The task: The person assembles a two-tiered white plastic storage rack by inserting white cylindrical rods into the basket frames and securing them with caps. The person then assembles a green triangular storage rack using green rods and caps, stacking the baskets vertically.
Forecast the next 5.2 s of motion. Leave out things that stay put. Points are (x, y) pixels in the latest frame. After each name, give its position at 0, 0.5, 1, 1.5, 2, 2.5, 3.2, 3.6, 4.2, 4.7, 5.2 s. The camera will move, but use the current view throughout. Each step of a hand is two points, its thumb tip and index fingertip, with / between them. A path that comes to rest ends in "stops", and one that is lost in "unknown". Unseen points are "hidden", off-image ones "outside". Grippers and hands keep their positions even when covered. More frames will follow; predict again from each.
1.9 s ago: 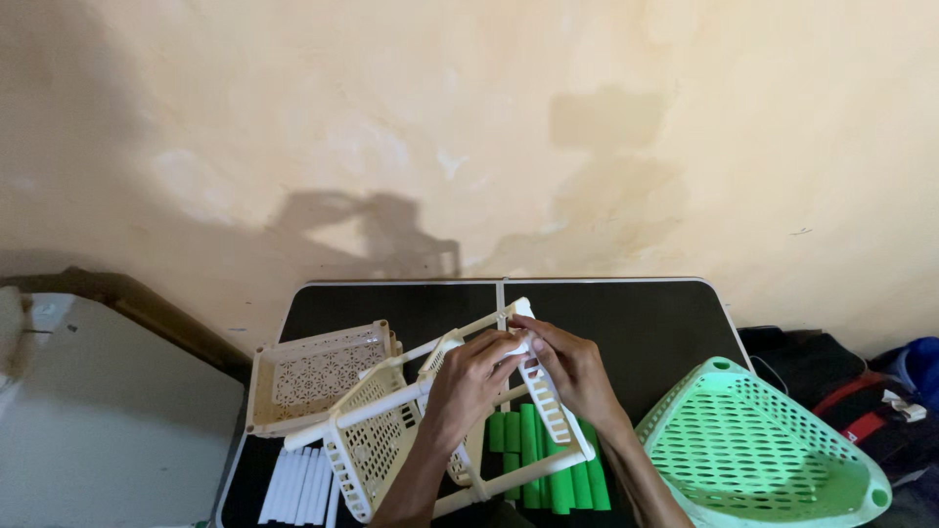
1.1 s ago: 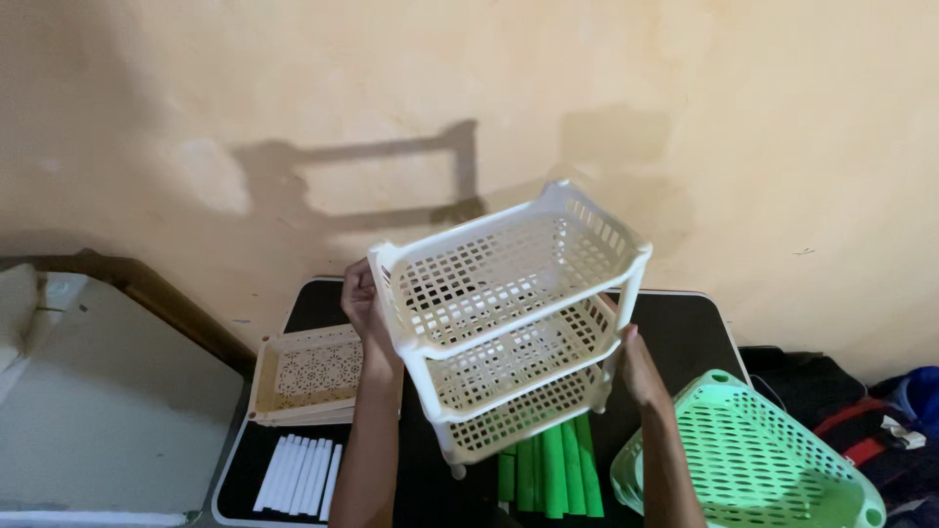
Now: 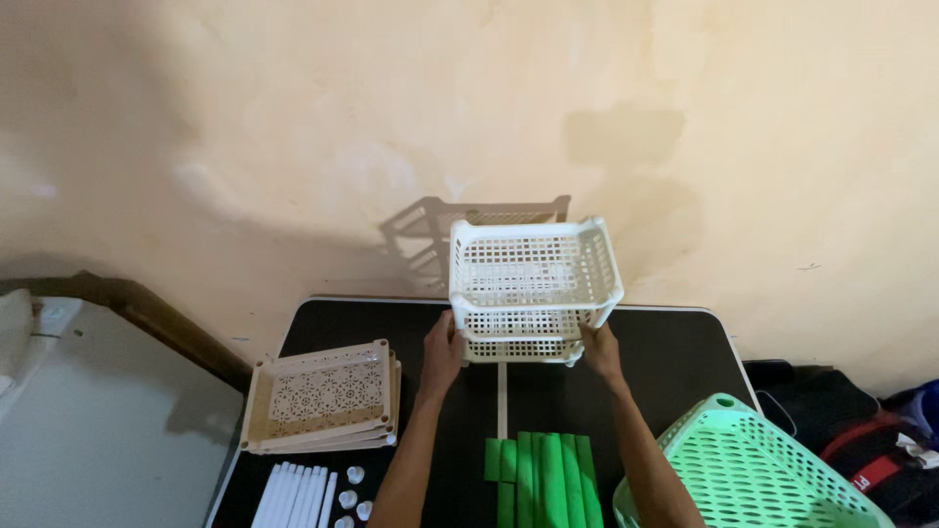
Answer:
white tiered plastic rack: (528, 290) (519, 290) (515, 287) (510, 276) stops
green triangular basket: (748, 477) (748, 477) (748, 477) (748, 477) (748, 477) (748, 477) (791, 494) (868, 453) (835, 491) (814, 517) outside
left hand: (461, 327)/(463, 316) (459, 317)/(457, 300) (465, 313)/(452, 296) (448, 375)/(448, 364) (561, 467)/(564, 454) (665, 492)/(656, 477) (715, 484)/(698, 469) (759, 458)/(738, 440) (748, 491)/(706, 452) (758, 487)/(727, 445) (748, 492)/(729, 466)
right hand: (580, 319)/(583, 306) (567, 308)/(568, 302) (564, 308)/(564, 295) (592, 363)/(598, 347) (623, 439)/(628, 418) outside outside outside outside outside (855, 515)/(821, 498)

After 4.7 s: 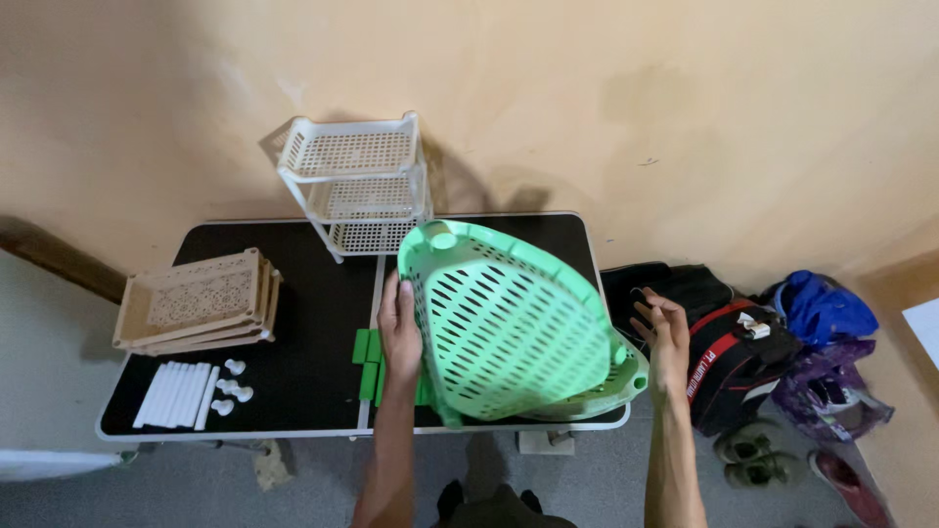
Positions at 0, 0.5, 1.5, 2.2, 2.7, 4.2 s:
green triangular basket: (506, 326) (477, 378) (243, 350) (151, 390) (174, 363) (384, 281)
short green leg tube: (361, 346) (361, 346) (361, 346) (336, 337) (344, 285) (463, 242)
left hand: (408, 282)/(408, 262) (432, 300)/(435, 288) (148, 300)/(158, 289) (76, 336)/(85, 329) (106, 317)/(119, 309) (366, 212)/(380, 199)
right hand: (660, 312)/(651, 302) (521, 315)/(510, 310) (344, 329)/(341, 327) (301, 351)/(309, 308) (293, 300)/(317, 260) (428, 244)/(427, 215)

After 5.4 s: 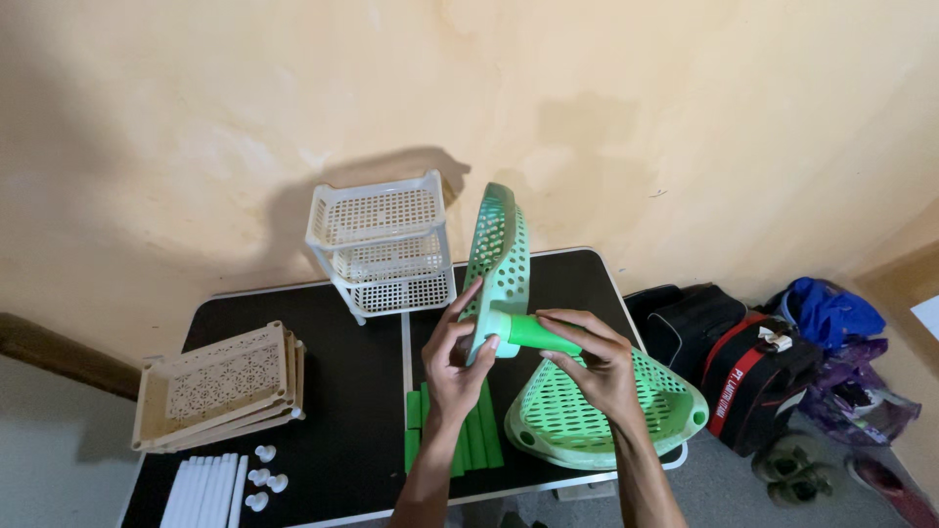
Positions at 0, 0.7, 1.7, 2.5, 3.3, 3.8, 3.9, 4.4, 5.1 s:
green triangular basket: (499, 267) (502, 297) (505, 265) (275, 330) (223, 423) (287, 340) (314, 307) (433, 262) (449, 303)
short green leg tube: (543, 336) (521, 340) (382, 278) (97, 371) (63, 456) (138, 340) (158, 296) (300, 232) (354, 240)
short green leg tube: (412, 450) (412, 450) (412, 450) (412, 450) (420, 442) (476, 300) (508, 273) (576, 278) (570, 294)
left hand: (496, 337)/(485, 326) (485, 344)/(483, 328) (412, 360)/(423, 323) (334, 416)/(307, 390) (270, 490)/(254, 472) (328, 417)/(307, 389) (352, 391)/(330, 358) (458, 360)/(437, 320) (463, 379)/(443, 340)
right hand: (541, 357)/(540, 321) (516, 359)/(518, 324) (593, 319)/(577, 300) (428, 383)/(423, 373) (394, 463)/(397, 422) (452, 319)/(470, 275) (481, 296)/(521, 238) (560, 301)/(613, 233) (574, 294)/(596, 258)

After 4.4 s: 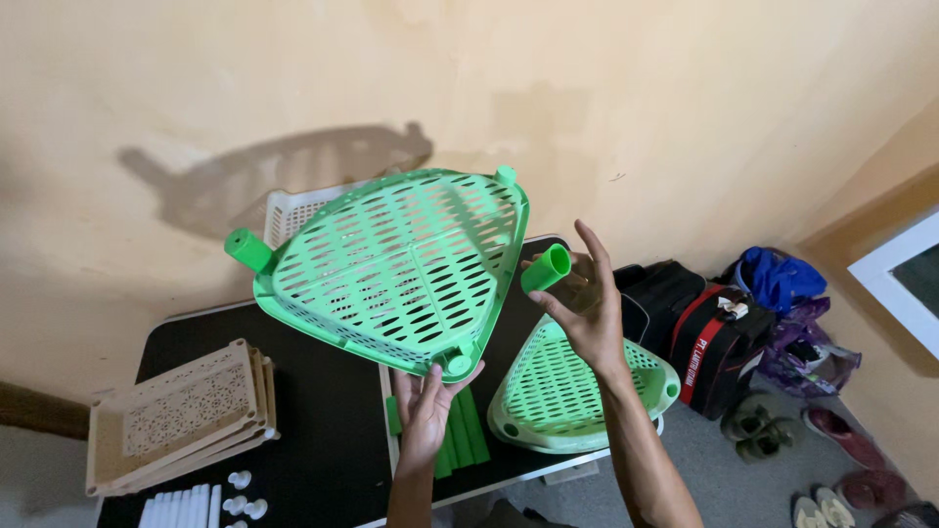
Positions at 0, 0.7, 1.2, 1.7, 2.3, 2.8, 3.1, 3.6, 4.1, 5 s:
green triangular basket: (399, 268) (420, 308) (403, 285) (406, 291) (456, 373) (462, 321) (465, 323) (448, 296) (438, 277) (252, 348)
short green leg tube: (249, 251) (312, 253) (289, 215) (365, 189) (485, 262) (468, 227) (478, 226) (399, 168) (427, 129) (305, 198)
short green leg tube: (546, 268) (545, 287) (553, 263) (517, 308) (504, 342) (499, 355) (496, 347) (340, 342) (334, 304) (88, 354)
left hand: (435, 367)/(409, 328) (443, 384)/(418, 346) (425, 359)/(399, 318) (437, 331)/(397, 292) (443, 325)/(458, 313) (453, 338)/(465, 311) (465, 339)/(455, 312) (329, 344)/(351, 319) (381, 364)/(388, 322) (256, 472)/(267, 428)
right hand: (533, 296)/(579, 223) (545, 288)/(565, 250) (564, 276)/(557, 250) (524, 312)/(516, 293) (506, 339)/(496, 322) (502, 357)/(501, 339) (492, 353)/(495, 326) (578, 303)/(564, 283) (557, 310)/(539, 292) (406, 394)/(400, 381)

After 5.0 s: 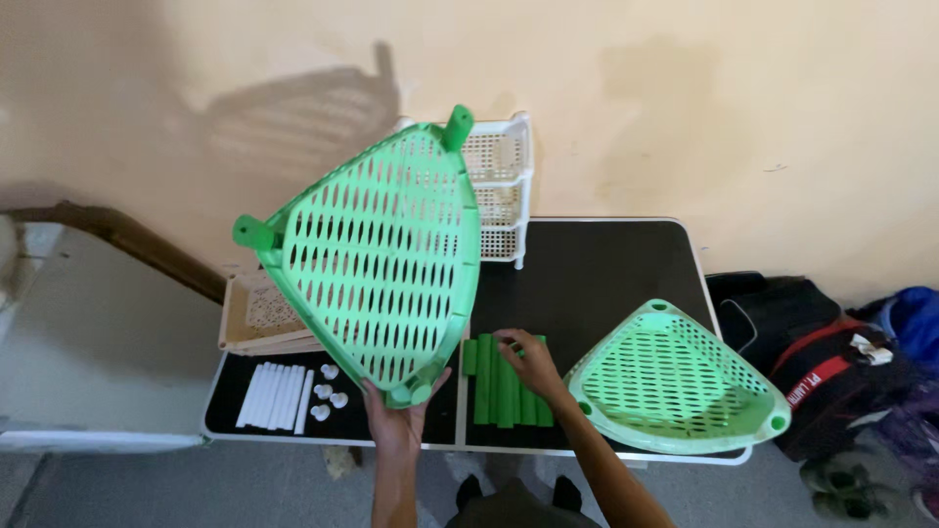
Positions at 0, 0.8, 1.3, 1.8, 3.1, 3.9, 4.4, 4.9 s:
green triangular basket: (379, 264) (289, 338) (498, 217) (611, 232) (628, 274) (607, 271) (658, 277) (664, 371)
short green leg tube: (458, 128) (343, 217) (622, 82) (757, 121) (674, 320) hidden hidden hidden
short green leg tube: (255, 233) (180, 315) (388, 149) (531, 141) (682, 185) (638, 176) hidden hidden
short green leg tube: (469, 356) (463, 341) (675, 269) (815, 305) (671, 367) (684, 384) hidden hidden
left hand: (364, 376)/(375, 340) (285, 433)/(296, 405) (456, 330)/(477, 295) (562, 330)/(575, 298) (601, 317)/(606, 296) (638, 360)/(620, 324) (684, 428)/(679, 373) (558, 345)/(555, 329)
right hand: (497, 346)/(494, 332) (458, 359)/(470, 309) (649, 304)/(665, 259) (787, 316)/(809, 289) (657, 384)/(656, 348) (673, 383)/(665, 349) (701, 363)/(729, 323) (767, 387)/(752, 355)

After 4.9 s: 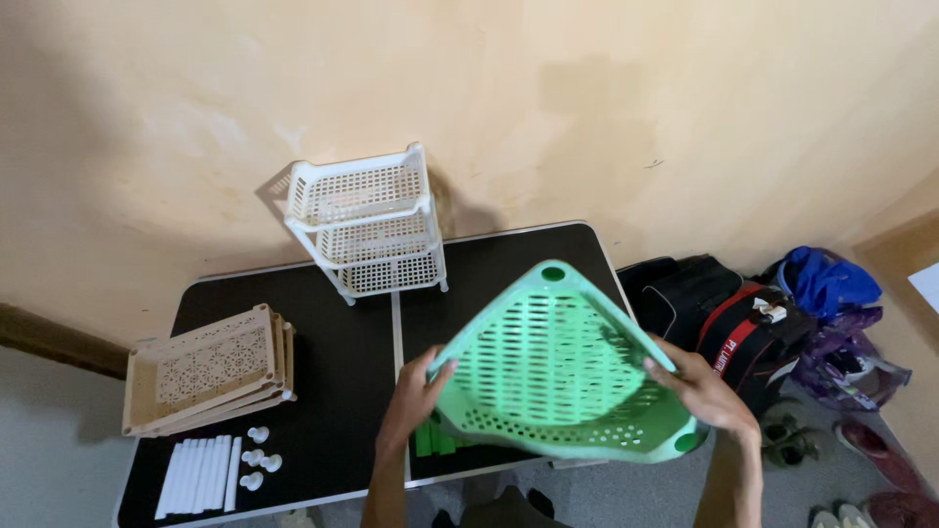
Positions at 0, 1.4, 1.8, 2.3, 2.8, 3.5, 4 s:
green triangular basket: (558, 367) (538, 334) (519, 337) (326, 392) (294, 408) (394, 303) (522, 277)
long green rod: (465, 400) (465, 400) (465, 400) (465, 400) (405, 386) (482, 276) (644, 301)
left hand: (456, 360)/(456, 345) (443, 382)/(452, 366) (431, 405)/(434, 386) (264, 517)/(261, 494) outside/(236, 514) (336, 412)/(326, 384) (451, 349)/(438, 319)
right hand: (645, 364)/(633, 337) (660, 347)/(649, 334) (639, 338)/(634, 325) (444, 355)/(443, 346) (418, 410)/(440, 397) (530, 306)/(544, 296) (638, 327)/(637, 320)

